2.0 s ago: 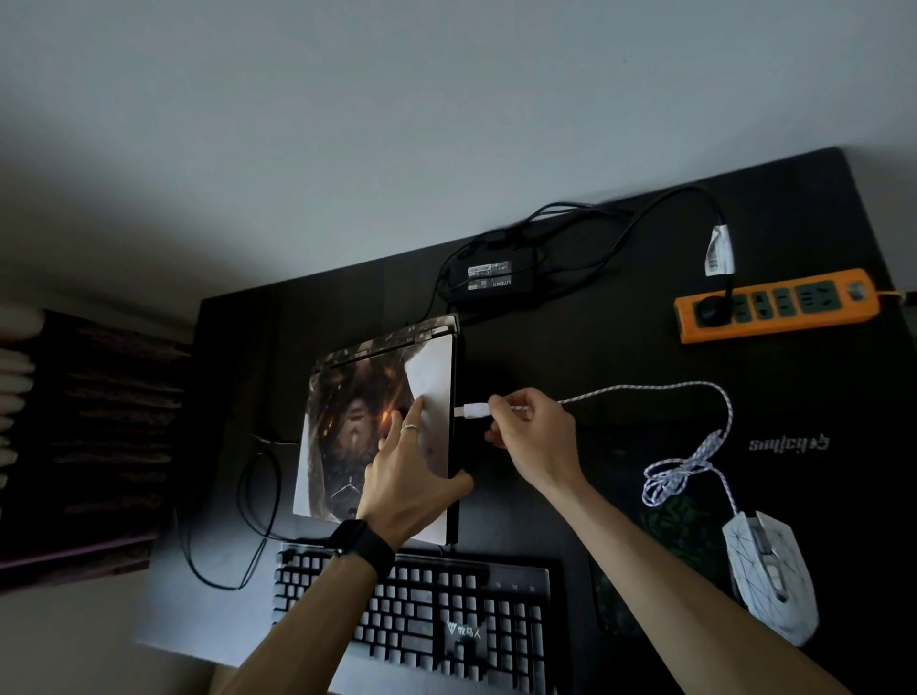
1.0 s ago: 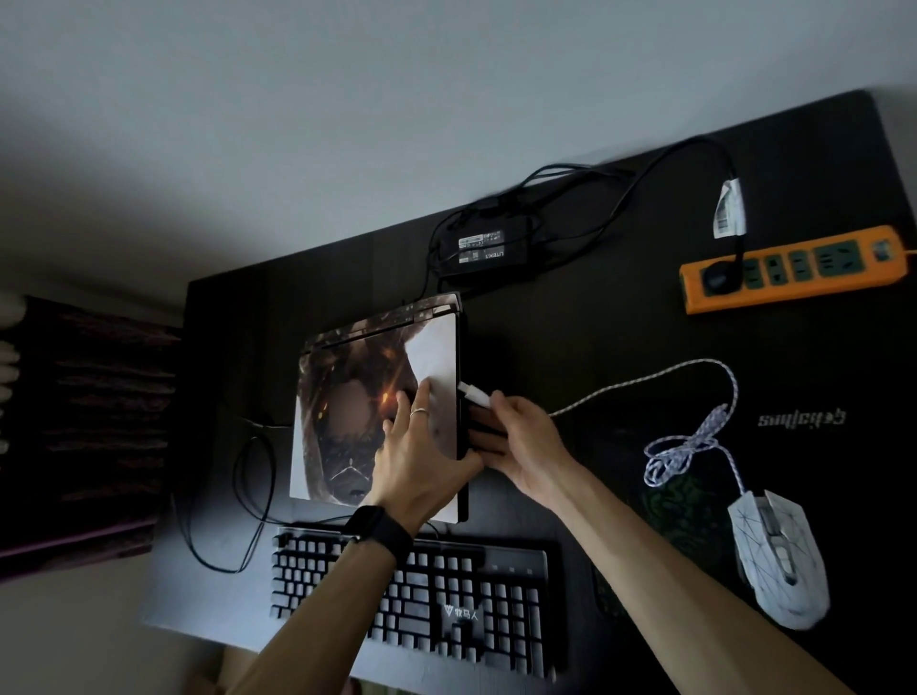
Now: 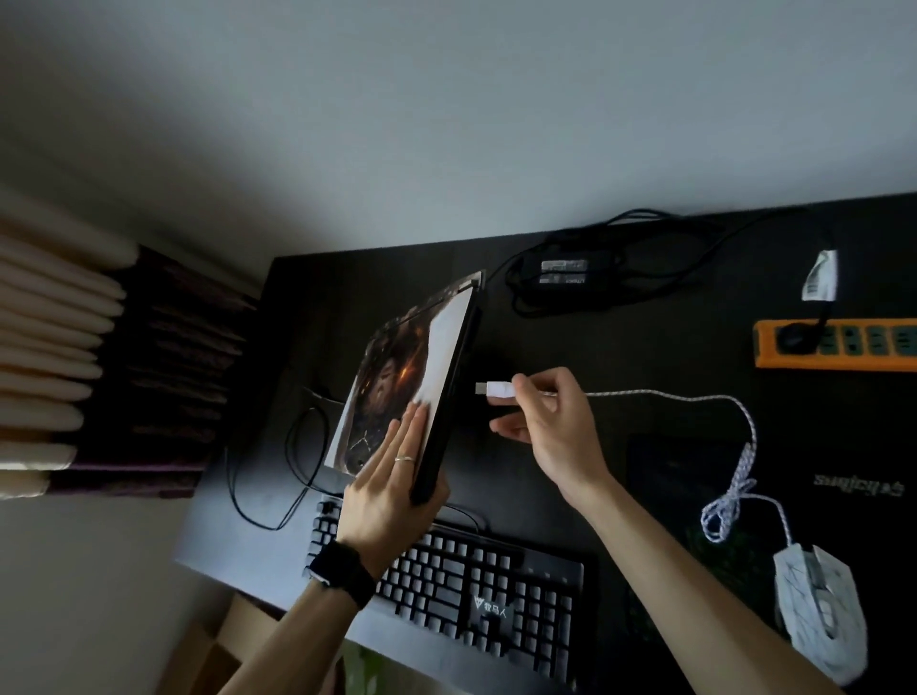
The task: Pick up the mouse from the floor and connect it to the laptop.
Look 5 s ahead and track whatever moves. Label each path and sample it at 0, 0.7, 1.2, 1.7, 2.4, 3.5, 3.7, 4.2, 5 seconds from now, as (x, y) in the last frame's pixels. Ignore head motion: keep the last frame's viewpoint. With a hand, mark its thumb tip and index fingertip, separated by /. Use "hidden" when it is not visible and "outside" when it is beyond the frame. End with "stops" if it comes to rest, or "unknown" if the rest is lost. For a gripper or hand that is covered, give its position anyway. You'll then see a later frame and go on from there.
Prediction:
laptop with illustrated lid: (401, 380) (371, 380) (379, 386) (387, 389) (402, 392) (451, 413) stops
white braided mouse cable with USB plug: (497, 388) (440, 367) (456, 366) (473, 371) (505, 373) (565, 408) (570, 415) stops
left hand: (436, 469)/(419, 409) (404, 462)/(383, 402) (416, 455)/(396, 403) (433, 460)/(413, 404) (466, 467)/(447, 408) (523, 498)/(527, 445) (520, 498)/(533, 457) (522, 508)/(541, 453) (534, 517)/(521, 430)
right hand: (518, 378)/(520, 389) (452, 362)/(453, 361) (455, 359)/(464, 359) (470, 367)/(477, 361) (515, 353)/(512, 391) (563, 397)/(567, 420) (571, 417)/(566, 426) (576, 416)/(573, 421) (583, 416)/(580, 414)

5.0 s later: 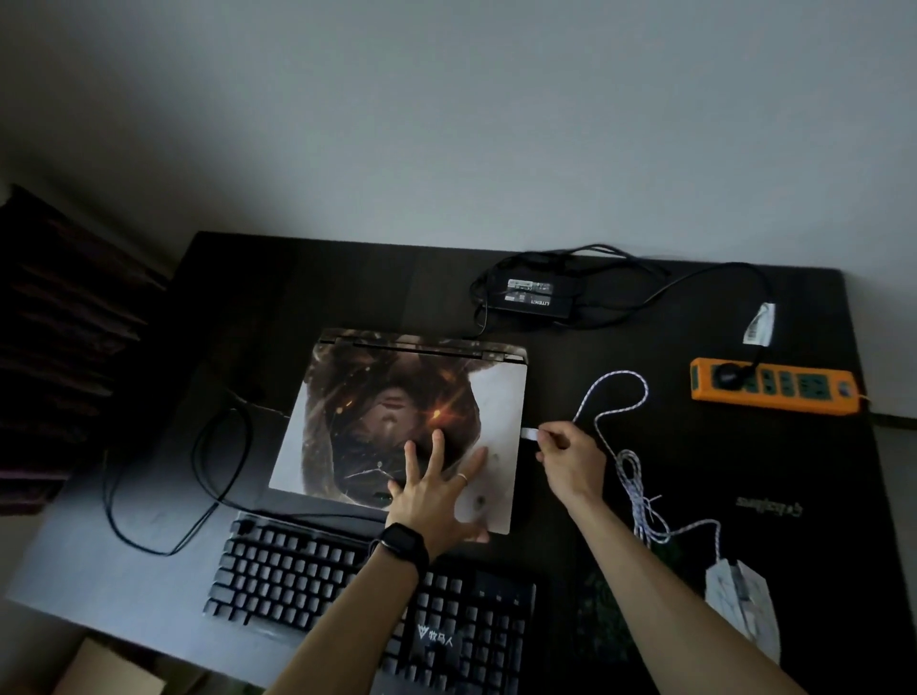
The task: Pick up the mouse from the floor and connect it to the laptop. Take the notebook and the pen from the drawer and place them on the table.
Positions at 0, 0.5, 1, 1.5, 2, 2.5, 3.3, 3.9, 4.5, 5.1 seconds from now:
white wired mouse: (744, 606) (754, 642) (723, 601) (724, 601) (731, 603) (731, 603) hidden hidden hidden hidden
left hand: (487, 537)/(481, 446) (493, 533)/(490, 461) (592, 654)/(621, 603) (583, 672)/(612, 608) outside/(512, 663) outside unknown
right hand: (540, 436)/(537, 433) (663, 558)/(700, 540) (682, 642)/(736, 602) (683, 653)/(740, 607) outside/(689, 676) outside unknown

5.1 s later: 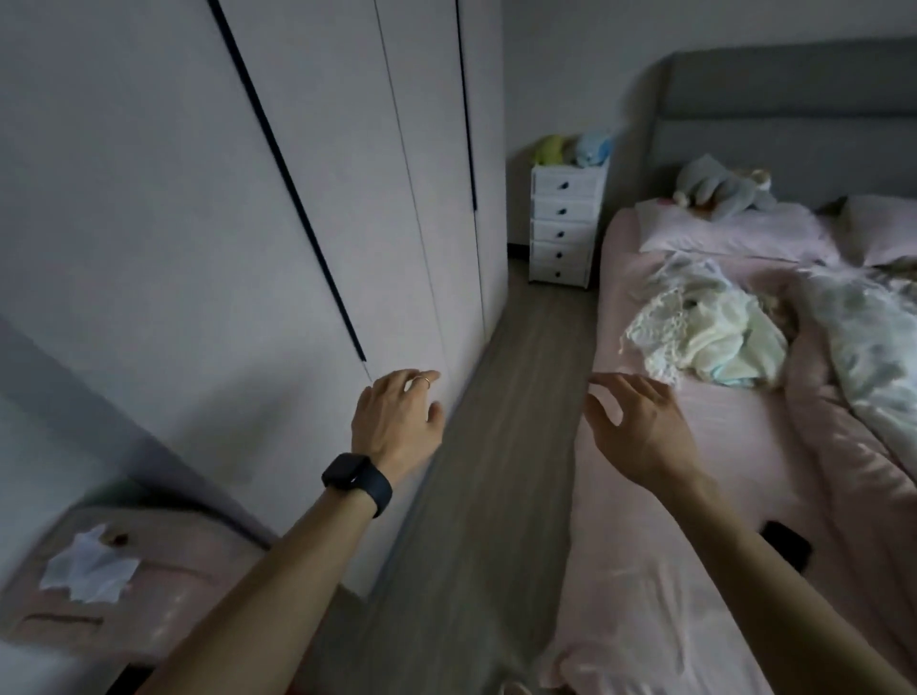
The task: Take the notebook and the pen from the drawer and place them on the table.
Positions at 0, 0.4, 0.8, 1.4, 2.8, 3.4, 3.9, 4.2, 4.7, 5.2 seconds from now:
left hand: (432, 401)/(433, 374) (458, 245)/(459, 234) (497, 175)/(500, 170) (544, 148)/(546, 148) (561, 192)/(559, 199) (558, 195)/(556, 205) (560, 172)/(557, 178) (555, 199)/(559, 192) (548, 195)/(556, 192) (543, 185)/(551, 185)
right hand: (589, 399)/(589, 380) (565, 234)/(565, 226) (562, 175)/(563, 173) (563, 133)/(567, 134) (581, 171)/(584, 160) (589, 170)/(588, 161) (580, 179)/(585, 180) (578, 191)/(587, 191) (580, 199)/(588, 198) (581, 183)/(579, 191)

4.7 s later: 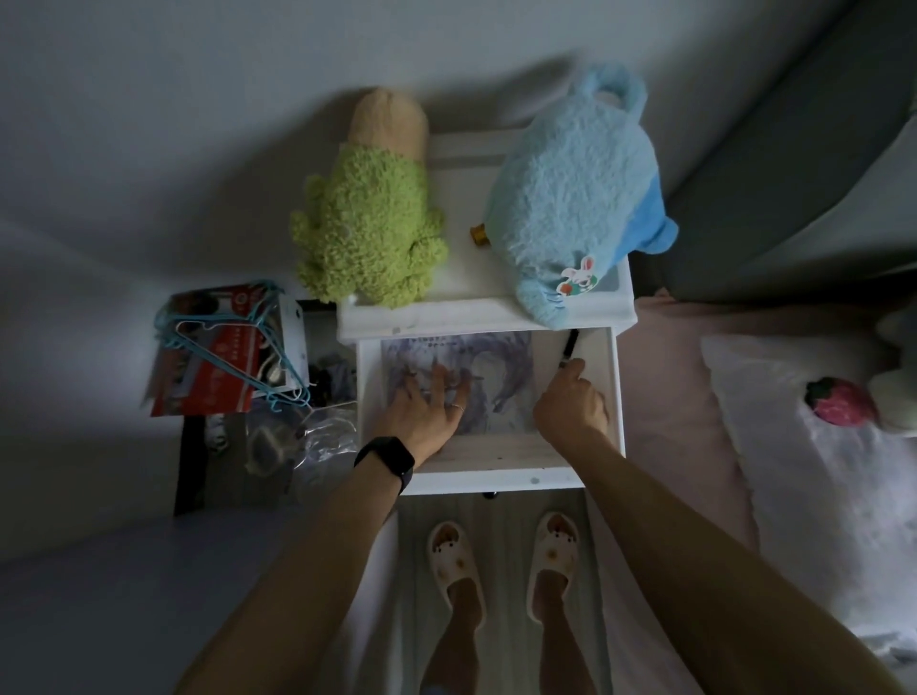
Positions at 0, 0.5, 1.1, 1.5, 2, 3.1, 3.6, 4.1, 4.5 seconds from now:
white plastic drawer with black knob: (490, 411) (490, 411) (490, 411) (492, 412) (491, 372) (551, 546) hidden hidden hidden
purple illustrated notebook: (458, 381) (462, 374) (507, 419) (499, 443) (416, 329) outside hidden hidden hidden
black pen: (569, 351) (584, 386) (612, 494) (598, 492) (571, 385) outside hidden hidden hidden
left hand: (440, 405)/(462, 372) (420, 419)/(446, 391) (438, 439)/(446, 406) (415, 456)/(431, 413) (310, 402)/(333, 343) (822, 570)/(871, 502) unknown
right hand: (554, 399)/(571, 375) (567, 412)/(561, 425) (581, 483)/(581, 492) (573, 479)/(561, 480) (549, 376)/(551, 368) outside unknown

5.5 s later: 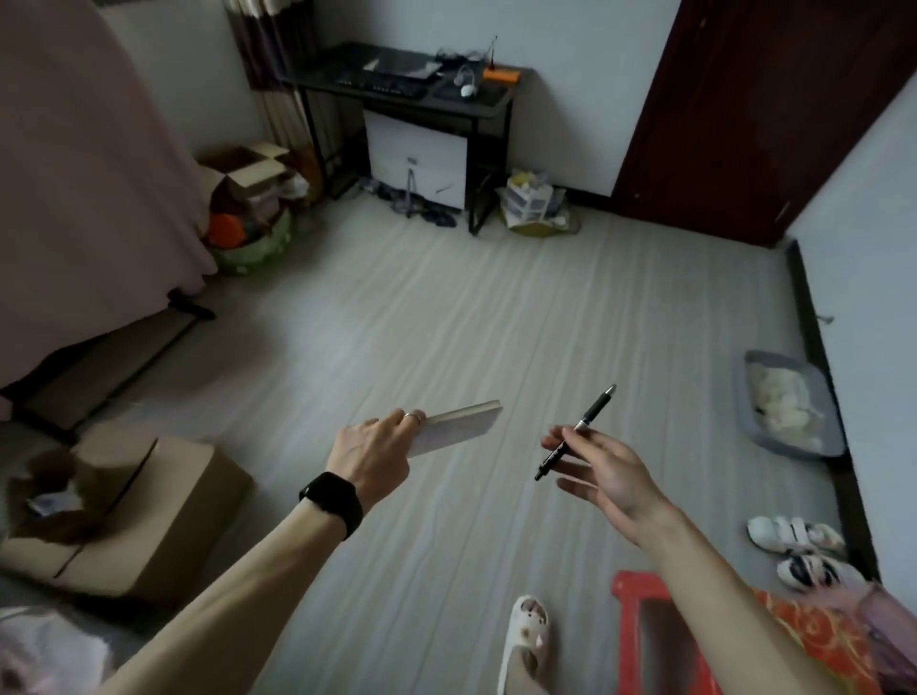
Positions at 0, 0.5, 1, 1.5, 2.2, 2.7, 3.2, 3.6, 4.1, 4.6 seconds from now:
purple illustrated notebook: (451, 427) (452, 223) (414, 116) (360, 66) (319, 17) (307, 23) (292, 47) (294, 51) (307, 66) (314, 68)
black pen: (576, 431) (538, 206) (469, 99) (405, 53) (359, 17) (338, 27) (317, 62) (328, 64) (343, 58) (336, 71)
black keyboard cable: hidden hidden hidden hidden (342, 74) (342, 74) (342, 74) (350, 66) (358, 58) (354, 65)
left hand: (393, 441)/(420, 410) (416, 230)/(429, 218) (394, 116)/(400, 109) (345, 64)/(348, 62) (307, 19)/(310, 16) (293, 27)/(295, 24) (283, 53)/(288, 48) (294, 52)/(298, 51) (314, 67)/(320, 67) (321, 72)/(324, 62)
right hand: (563, 432)/(549, 436) (529, 208)/(523, 217) (464, 99)/(460, 107) (401, 54)/(399, 60) (355, 21)/(356, 25) (341, 27)/(338, 29) (315, 60)/(318, 66) (326, 61)/(329, 69) (342, 55)/(344, 62) (336, 68)/(341, 74)

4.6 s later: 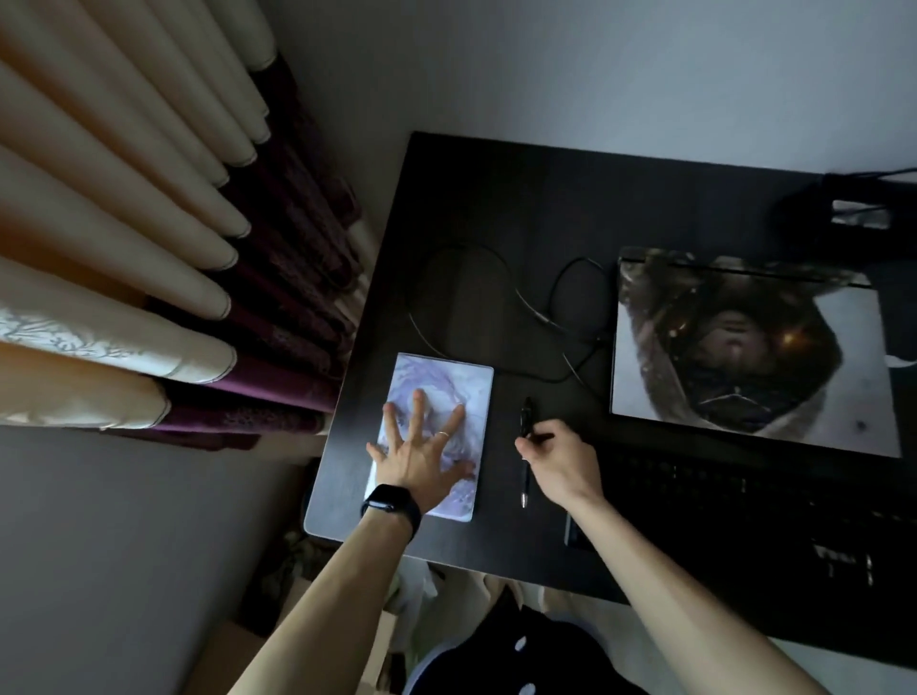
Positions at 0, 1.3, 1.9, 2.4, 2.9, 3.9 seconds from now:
purple illustrated notebook: (431, 434) (448, 446) stops
black pen: (526, 451) (526, 452) (526, 460) (527, 461) (526, 459) (545, 469)
left hand: (471, 463)/(460, 404) (486, 476)/(472, 413) (492, 485)/(477, 421) (494, 485)/(477, 420) (495, 482)/(478, 419) (678, 572)/(673, 504)
right hand: (519, 438)/(532, 433) (518, 453)/(534, 446) (520, 460)/(537, 452) (522, 459)/(537, 451) (519, 459)/(536, 450) (795, 594)/(818, 540)

